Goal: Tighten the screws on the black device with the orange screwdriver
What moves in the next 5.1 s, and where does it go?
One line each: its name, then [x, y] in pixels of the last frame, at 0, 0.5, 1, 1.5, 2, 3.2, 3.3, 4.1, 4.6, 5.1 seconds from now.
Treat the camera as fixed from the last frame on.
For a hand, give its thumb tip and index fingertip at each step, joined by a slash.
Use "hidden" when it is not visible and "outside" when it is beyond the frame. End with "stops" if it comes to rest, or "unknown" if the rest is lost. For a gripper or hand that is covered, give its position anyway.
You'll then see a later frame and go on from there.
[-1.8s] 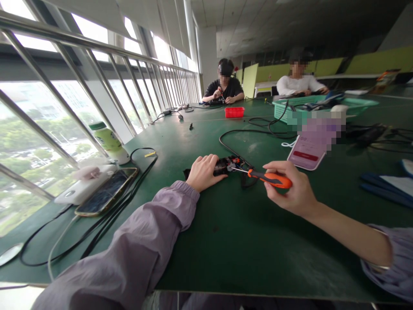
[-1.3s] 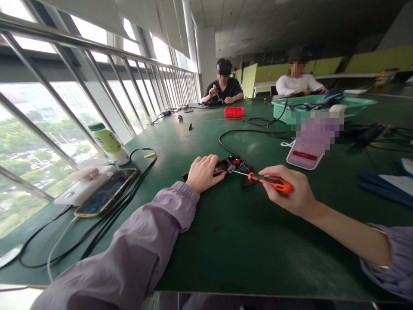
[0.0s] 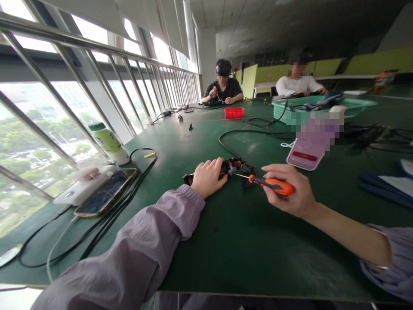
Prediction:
right hand: [265, 187]/[264, 172] [265, 188]/[263, 175] [265, 186]/[263, 178] [266, 186]/[264, 174] [264, 186]/[263, 174] [263, 183]/[262, 178] [262, 185]/[261, 176] [262, 187]/[261, 177] [262, 188]/[261, 173] [261, 189]/[259, 181]

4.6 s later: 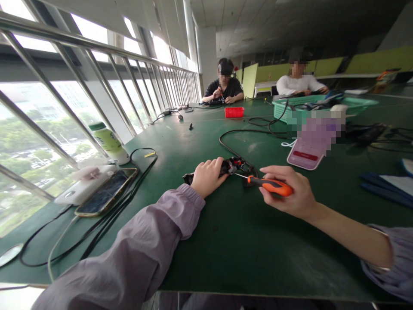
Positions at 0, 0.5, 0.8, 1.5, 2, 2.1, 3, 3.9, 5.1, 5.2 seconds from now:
orange and black screwdriver: [265, 183] [265, 185] [265, 184] [265, 182] [266, 180] [267, 177] [258, 175] stops
left hand: [227, 175]/[222, 164] [227, 175]/[222, 164] [227, 175]/[222, 164] [227, 175]/[222, 164] [227, 174]/[222, 163] [227, 175]/[222, 164] [219, 170]/[214, 162] stops
right hand: [262, 188]/[262, 173] [262, 188]/[259, 180] [262, 188]/[260, 178] [263, 185]/[263, 172] [273, 180]/[266, 172] [275, 176]/[272, 174] [260, 175]/[271, 186] [260, 179]/[263, 175] [257, 181]/[265, 180] [257, 182]/[264, 178]

